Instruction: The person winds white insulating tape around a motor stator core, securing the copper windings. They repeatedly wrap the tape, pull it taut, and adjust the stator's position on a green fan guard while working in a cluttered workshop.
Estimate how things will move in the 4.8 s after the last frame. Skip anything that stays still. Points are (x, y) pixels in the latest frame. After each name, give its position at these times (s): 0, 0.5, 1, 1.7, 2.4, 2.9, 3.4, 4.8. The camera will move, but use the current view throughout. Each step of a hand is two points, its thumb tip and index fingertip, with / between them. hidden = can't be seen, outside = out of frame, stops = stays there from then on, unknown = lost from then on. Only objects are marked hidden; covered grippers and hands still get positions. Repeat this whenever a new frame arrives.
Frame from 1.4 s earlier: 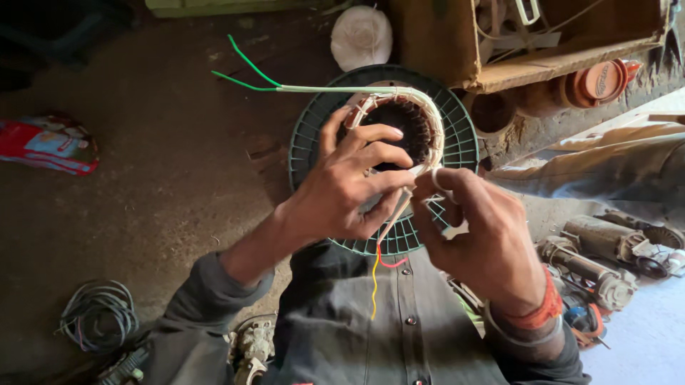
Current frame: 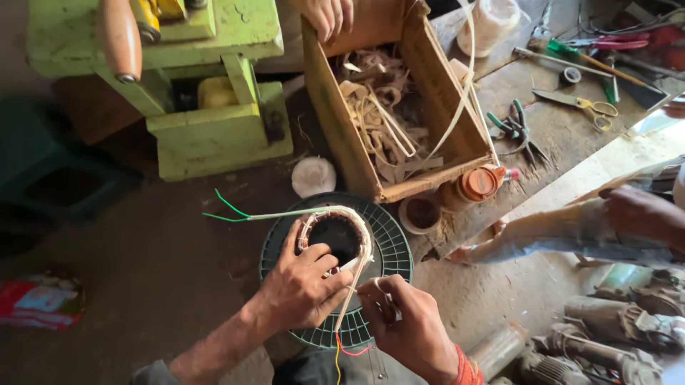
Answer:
motor stator with copper windings and lead wires: (335, 242) (333, 239) (333, 240) (334, 242) (317, 237) (320, 237) (320, 237) (338, 259)
white insulating tape strip: (379, 284) (352, 283) (344, 268) (346, 274) (353, 283) (401, 340) (303, 303) (394, 310)
thin copper wire needle: hidden hidden hidden hidden hidden (464, 342) (407, 333) (410, 289)
left hand: (347, 298)/(351, 281) (337, 281)/(332, 269) (340, 288)/(334, 278) (341, 284)/(335, 278) (335, 294)/(314, 267) (372, 343)/(350, 336) (388, 347)/(386, 345) (328, 294)/(333, 278)
right hand: (365, 301)/(373, 290) (349, 293)/(370, 293) (345, 258)/(378, 262) (349, 267)/(388, 276) (384, 320)/(393, 308) (462, 337)/(459, 306) (428, 322)/(428, 316) (382, 249)/(381, 245)

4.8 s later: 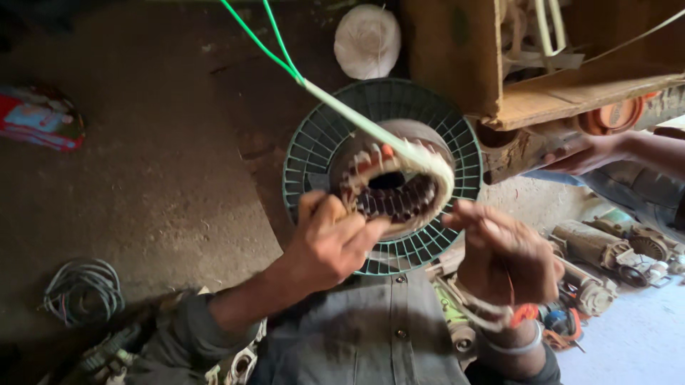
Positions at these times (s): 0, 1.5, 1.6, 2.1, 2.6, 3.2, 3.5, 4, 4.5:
motor stator with copper windings and lead wires: (394, 184) (392, 140) (388, 135) stops
white insulating tape strip: (476, 308) (377, 169) (360, 180) (434, 240) (425, 222) (406, 219) (410, 215) stops
thin copper wire needle: (511, 289) hidden hidden (549, 298) hidden hidden hidden hidden hidden
left hand: (374, 231)/(386, 216) (396, 245)/(398, 242) (396, 260)/(377, 259) (406, 218)/(401, 210) (383, 246)/(411, 240) (404, 247)/(409, 239) (391, 247)/(413, 250) (399, 251)/(413, 254) (388, 238)/(416, 245)
right hand: (477, 210)/(484, 208) (407, 183)/(399, 160) (414, 186)/(410, 157) (508, 294)/(513, 271) (457, 234)/(447, 223) (428, 242)/(405, 216) (415, 255)/(408, 251) (406, 245)/(401, 241) (421, 233)/(405, 234)

